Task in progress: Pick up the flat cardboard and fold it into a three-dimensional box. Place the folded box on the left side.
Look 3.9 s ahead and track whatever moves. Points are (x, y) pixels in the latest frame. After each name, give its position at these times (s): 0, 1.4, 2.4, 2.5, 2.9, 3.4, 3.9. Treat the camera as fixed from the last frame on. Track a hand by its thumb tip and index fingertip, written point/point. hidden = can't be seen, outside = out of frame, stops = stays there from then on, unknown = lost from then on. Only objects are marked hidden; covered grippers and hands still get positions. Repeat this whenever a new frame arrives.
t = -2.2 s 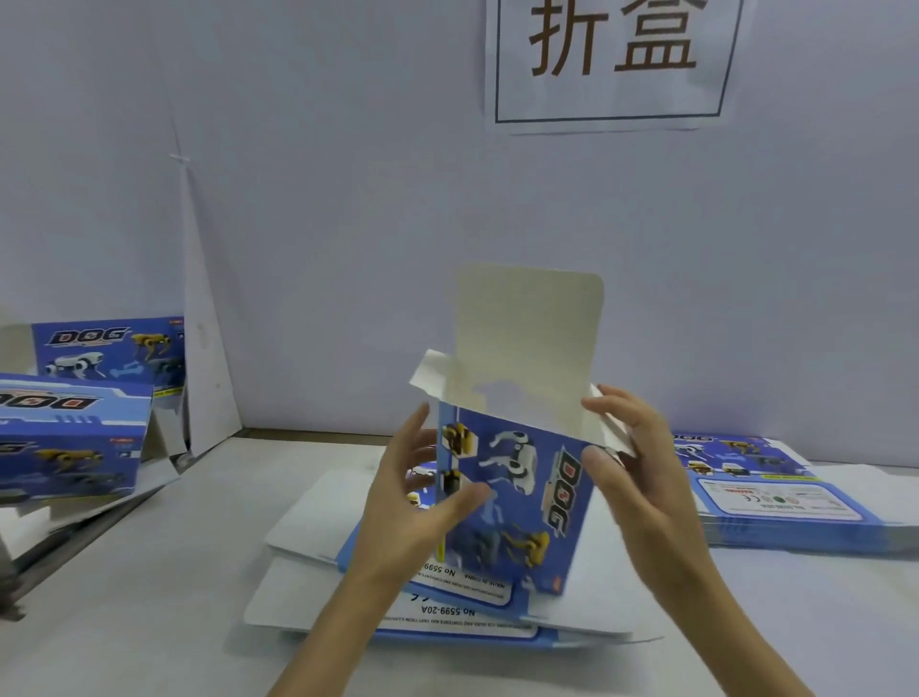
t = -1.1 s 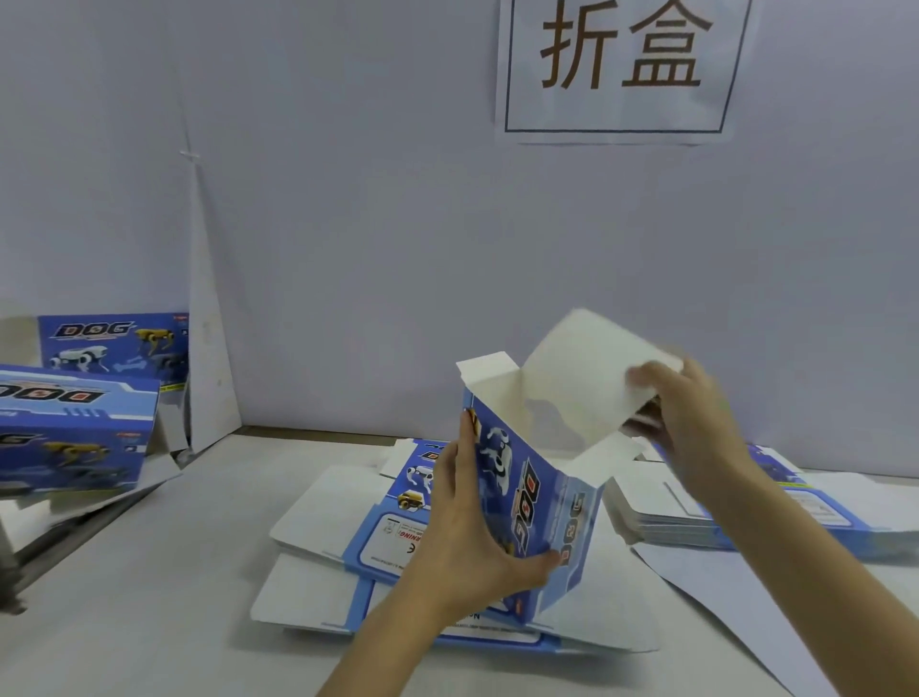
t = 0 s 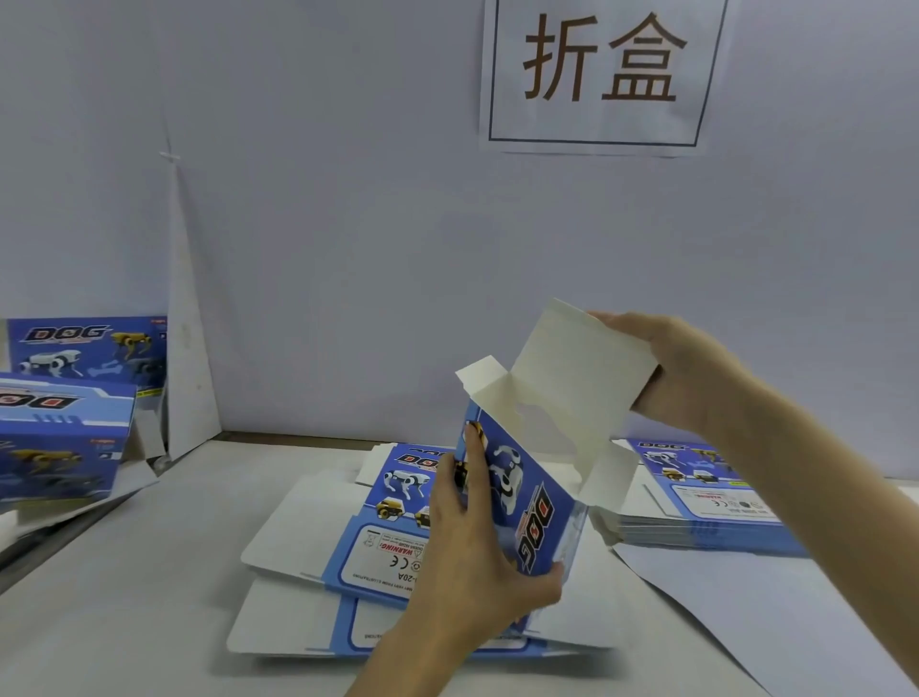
blue DOG toy box: (531, 489) (508, 486) (503, 484) (505, 487) (556, 459) (585, 440) (324, 311)
left hand: (568, 565)/(465, 441) (479, 519)/(480, 527) (461, 513)/(470, 522) (478, 524)/(474, 513) (477, 533)/(450, 497) (486, 510)/(470, 461) (279, 345)/(292, 369)
right hand: (596, 320)/(588, 322) (513, 567)/(542, 476) (522, 558)/(549, 481) (513, 557)/(543, 481) (544, 546)/(544, 503) (550, 532)/(558, 508) (516, 482)/(504, 435)

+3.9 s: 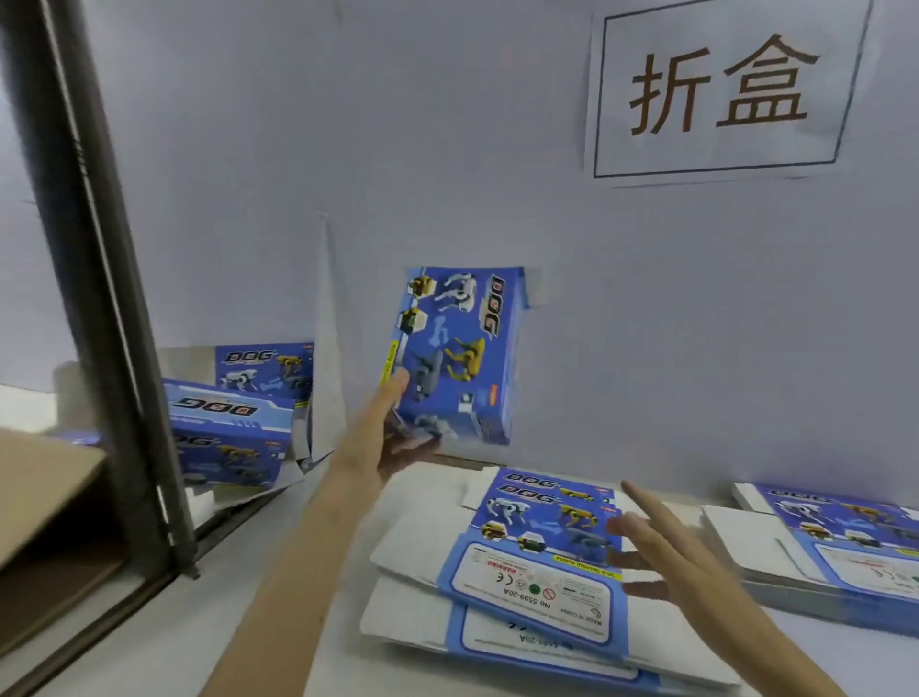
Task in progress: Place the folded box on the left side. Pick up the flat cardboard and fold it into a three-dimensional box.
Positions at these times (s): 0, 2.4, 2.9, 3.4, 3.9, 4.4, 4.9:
blue DOG toy box: (457, 352) (356, 384) stops
blue DOG toy box: (543, 549) (611, 487) (635, 460) (667, 461) stops
left hand: (412, 375)/(419, 395) (552, 478)/(546, 482) (563, 407)/(549, 383) (600, 409)/(574, 384) (657, 503)/(619, 460) (594, 466)/(588, 446) (608, 461)/(585, 439)
right hand: (625, 516)/(611, 469) (775, 440)/(764, 403) (729, 439)/(730, 428) (737, 463)/(703, 476) (741, 465)/(707, 452) (740, 454)/(714, 452) (752, 468)/(717, 457)

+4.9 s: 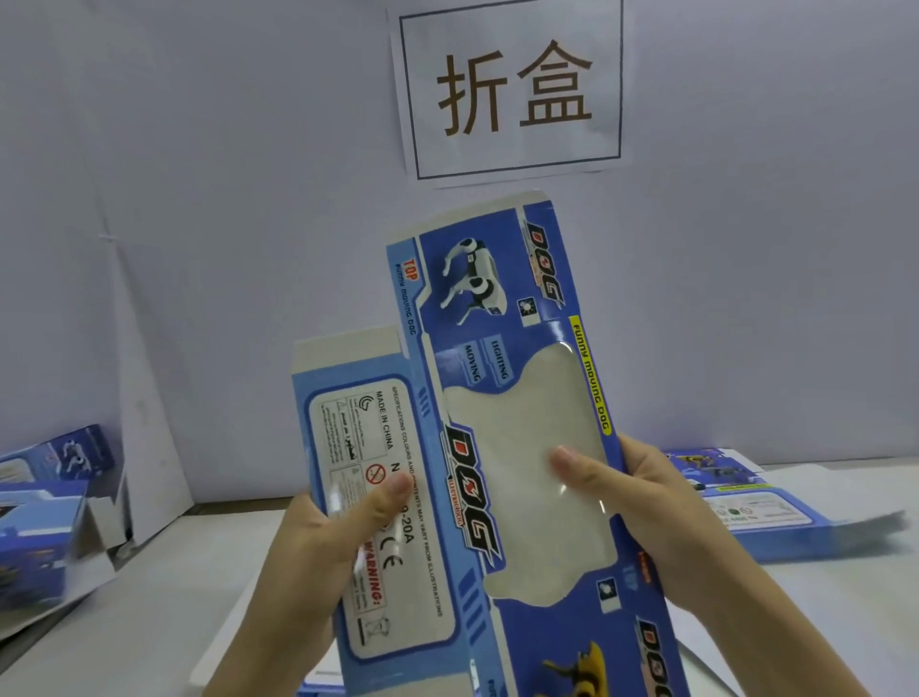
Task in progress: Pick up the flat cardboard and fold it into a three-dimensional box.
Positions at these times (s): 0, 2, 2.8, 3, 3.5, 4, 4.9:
blue DOG toy box: (481, 474) (518, 505) (523, 484) (510, 492) (463, 514) (514, 447) (474, 458)
left hand: (411, 486)/(405, 460) (488, 567)/(447, 441) (472, 423)/(450, 408) (446, 453)/(468, 427) (361, 483)/(370, 531) (493, 593)/(422, 401) (502, 560)/(432, 415)
right hand: (551, 460)/(533, 452) (563, 443)/(545, 441) (609, 469)/(615, 526) (585, 471)/(604, 530) (530, 465)/(560, 510) (594, 435)/(590, 469) (608, 417)/(594, 400)

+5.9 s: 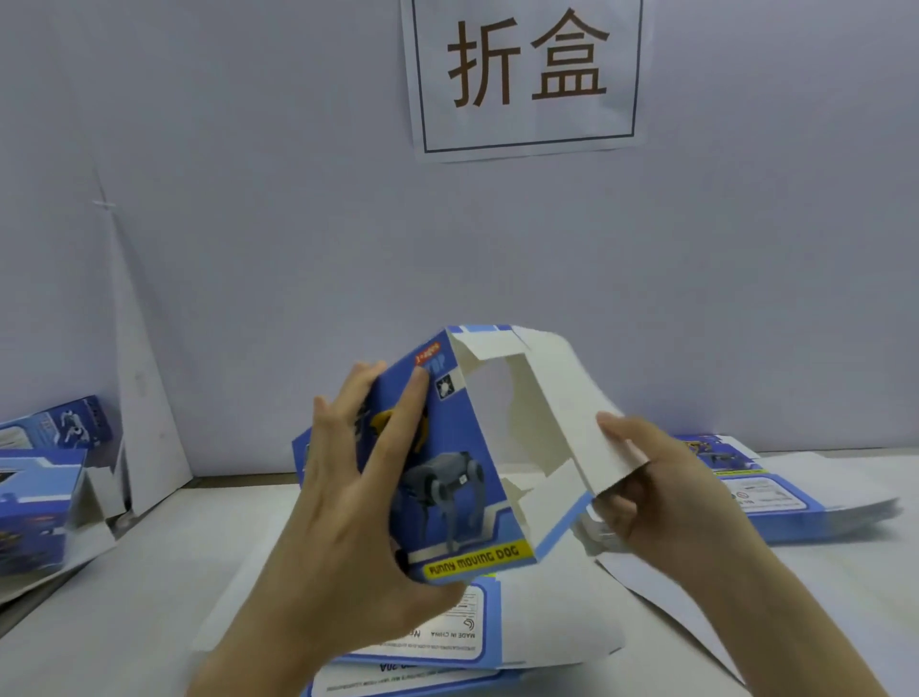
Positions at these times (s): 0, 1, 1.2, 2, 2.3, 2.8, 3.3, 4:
blue DOG toy box: (445, 453) (419, 468) (424, 471) (426, 477) (425, 482) (400, 486) (424, 472) (450, 459)
left hand: (486, 554)/(422, 362) (467, 574)/(432, 387) (472, 571)/(446, 390) (503, 570)/(466, 391) (504, 574)/(463, 392) (488, 581)/(464, 386) (492, 566)/(457, 379) (441, 518)/(334, 367)
right hand: (589, 423)/(586, 426) (601, 403)/(565, 392) (606, 391)/(578, 395) (540, 424)/(516, 361) (541, 431)/(519, 358) (477, 476)/(496, 354) (515, 477)/(542, 340) (581, 414)/(570, 366)

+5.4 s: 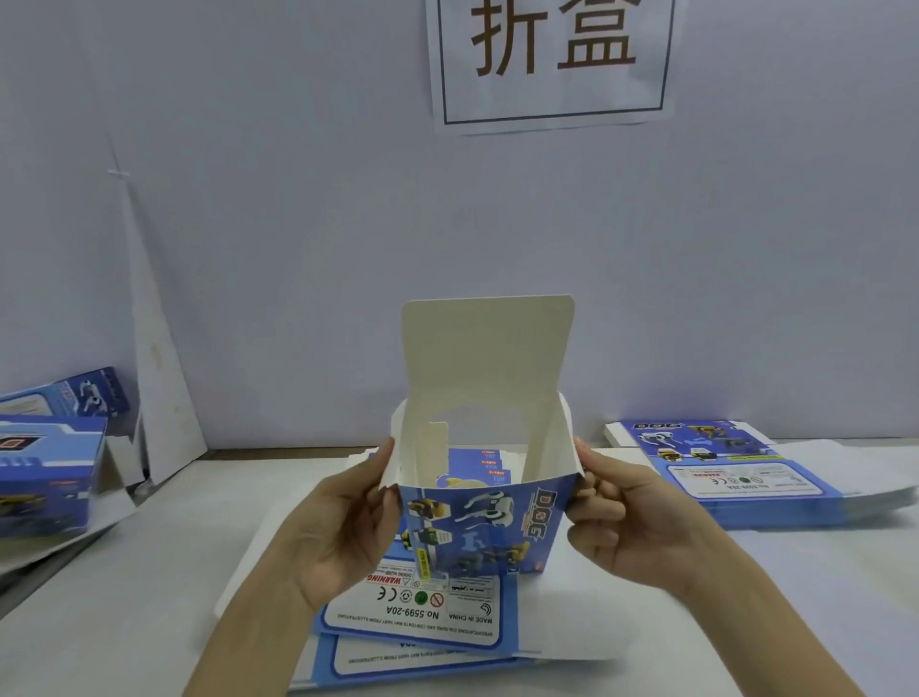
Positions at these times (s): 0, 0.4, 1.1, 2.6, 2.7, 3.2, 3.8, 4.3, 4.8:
blue DOG toy box: (485, 481) (482, 474) (478, 477) (466, 490) (471, 491) (472, 493) (466, 494) stops
left hand: (385, 471)/(419, 451) (388, 434)/(402, 439) (388, 435)/(380, 394) (511, 529)/(398, 430) (513, 532)/(399, 430) stops
right hand: (577, 457)/(577, 472) (574, 421)/(580, 418) (559, 456)/(545, 393) (516, 303)/(539, 339) (555, 329)/(563, 366) (563, 336)/(554, 340) (512, 288)/(496, 310) (519, 324)/(501, 309) (486, 290)/(481, 289)

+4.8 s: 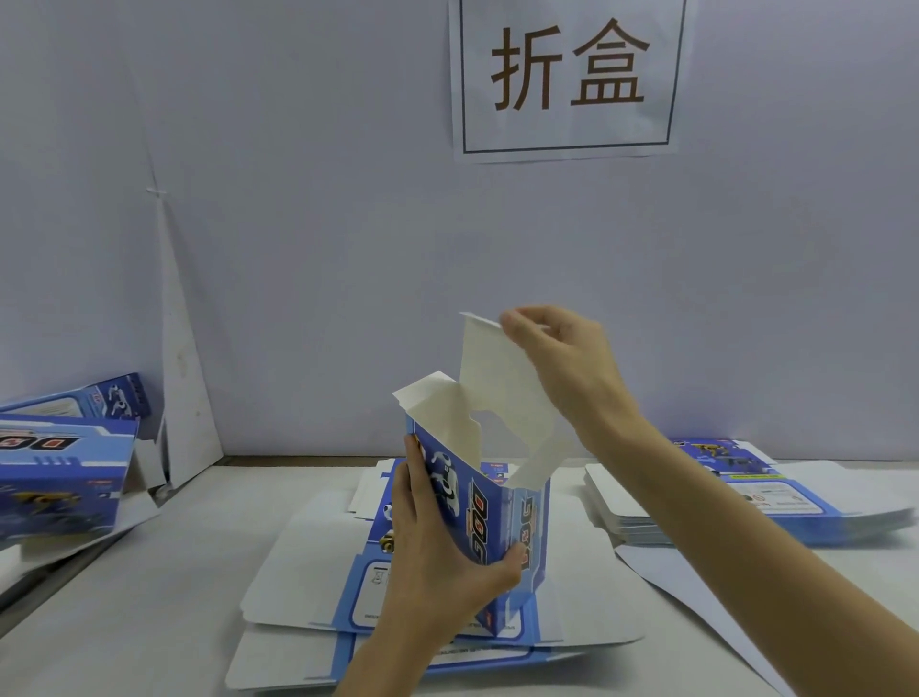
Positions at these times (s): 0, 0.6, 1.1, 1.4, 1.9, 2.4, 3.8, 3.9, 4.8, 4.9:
blue DOG toy box: (480, 503) (490, 484) (492, 497) (496, 491) (481, 479) (481, 478) (504, 429) (500, 428) (541, 469) (537, 467)
left hand: (522, 541)/(419, 446) (517, 538)/(415, 437) (482, 545)/(452, 502) (478, 537)/(450, 497) (459, 528)/(452, 504) (460, 531)/(454, 523) (483, 538)/(457, 438) (483, 547)/(450, 435) (503, 456)/(488, 407) (489, 459)/(492, 428)
right hand: (505, 312)/(500, 310) (507, 547)/(531, 465) (518, 560)/(522, 503) (519, 550)/(522, 502) (524, 552)/(533, 495) (524, 556)/(535, 498) (530, 482)/(530, 442) (535, 480)/(524, 445) (575, 444)/(540, 513) (571, 454)/(542, 508)

